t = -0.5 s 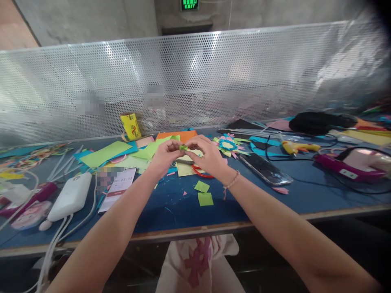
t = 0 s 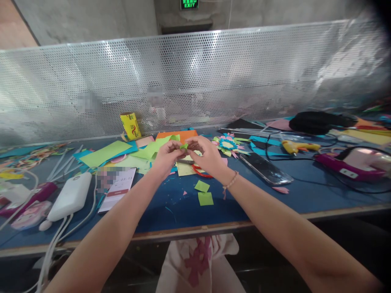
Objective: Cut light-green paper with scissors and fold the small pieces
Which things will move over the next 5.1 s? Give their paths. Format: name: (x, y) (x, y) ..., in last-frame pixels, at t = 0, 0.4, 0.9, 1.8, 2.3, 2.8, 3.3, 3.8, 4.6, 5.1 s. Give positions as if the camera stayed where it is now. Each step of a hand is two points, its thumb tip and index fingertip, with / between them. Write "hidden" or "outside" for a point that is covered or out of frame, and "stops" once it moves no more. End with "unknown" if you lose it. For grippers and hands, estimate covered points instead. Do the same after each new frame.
right hand: (190, 151)/(186, 144) (191, 150)/(187, 144) (189, 147)/(188, 143) (192, 145)/(191, 143) (189, 147)/(191, 143) (189, 149)/(186, 148) (192, 149)/(186, 149) (192, 149)/(187, 148) (191, 145)/(191, 147) (191, 147)/(191, 150)

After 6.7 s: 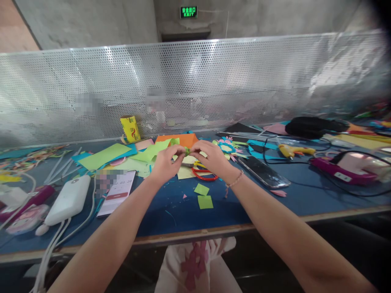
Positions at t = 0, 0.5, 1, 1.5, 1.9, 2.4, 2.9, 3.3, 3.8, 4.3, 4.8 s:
left hand: (183, 155)/(187, 154) (184, 150)/(187, 152) (186, 152)/(185, 148) (185, 151)/(185, 148) (184, 152)/(179, 146) (179, 149)/(178, 143) (183, 150)/(180, 145) stops

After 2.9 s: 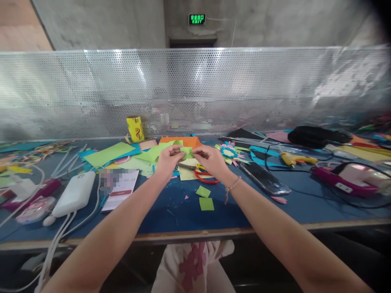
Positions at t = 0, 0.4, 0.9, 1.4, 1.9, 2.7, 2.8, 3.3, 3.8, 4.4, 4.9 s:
small light-green paper piece: (187, 153) (187, 154) (187, 153) (187, 152) (186, 151) (189, 151) (188, 151) (189, 151) (192, 158) (196, 162) (195, 164)
left hand: (187, 152)/(184, 147) (186, 152)/(183, 148) (187, 153)/(184, 149) (188, 153)/(184, 149) (187, 154)/(185, 149) (188, 153)/(183, 148) (187, 153)/(183, 148) (189, 151)/(185, 145) (190, 157)/(191, 150) (192, 160)/(191, 157) (192, 161)/(191, 159)

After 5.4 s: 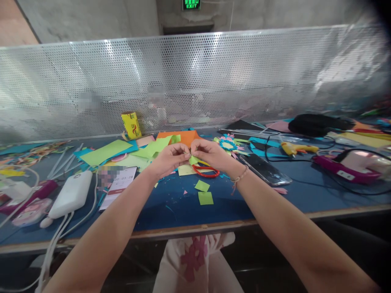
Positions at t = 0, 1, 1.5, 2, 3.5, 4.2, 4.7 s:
small light-green paper piece: (192, 160) (194, 159) (193, 160) (189, 149) stops
left hand: (190, 156)/(189, 154) (191, 157)/(189, 154) (192, 156)/(190, 156) (188, 146)/(186, 148) (186, 144)/(178, 144) (186, 143)/(180, 150) (186, 144)/(179, 151)
right hand: (192, 152)/(193, 154) (194, 152)/(195, 153) (192, 155)/(195, 155) (194, 146)/(194, 141) (191, 147)/(187, 147) (191, 149)/(187, 148) (191, 149)/(186, 151)

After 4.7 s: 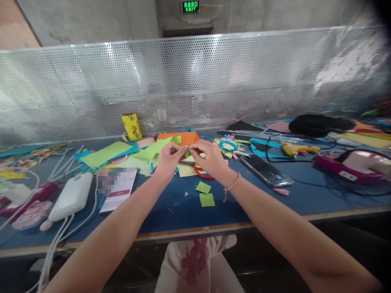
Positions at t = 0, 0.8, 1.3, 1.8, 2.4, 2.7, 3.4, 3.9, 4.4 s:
left hand: (187, 145)/(180, 152) (187, 148)/(180, 147) (189, 149)/(183, 144) (188, 148)/(184, 143) (187, 148)/(187, 147) (185, 148)/(186, 149) (187, 150)/(185, 151) (186, 149)/(187, 147) (190, 151)/(192, 149)
right hand: (192, 151)/(187, 152) (193, 147)/(188, 150) (194, 147)/(189, 149) (191, 151)/(186, 147) (190, 151)/(187, 148) (190, 151)/(187, 149) (189, 152)/(189, 154) (193, 148)/(195, 149) (191, 155)/(192, 154)

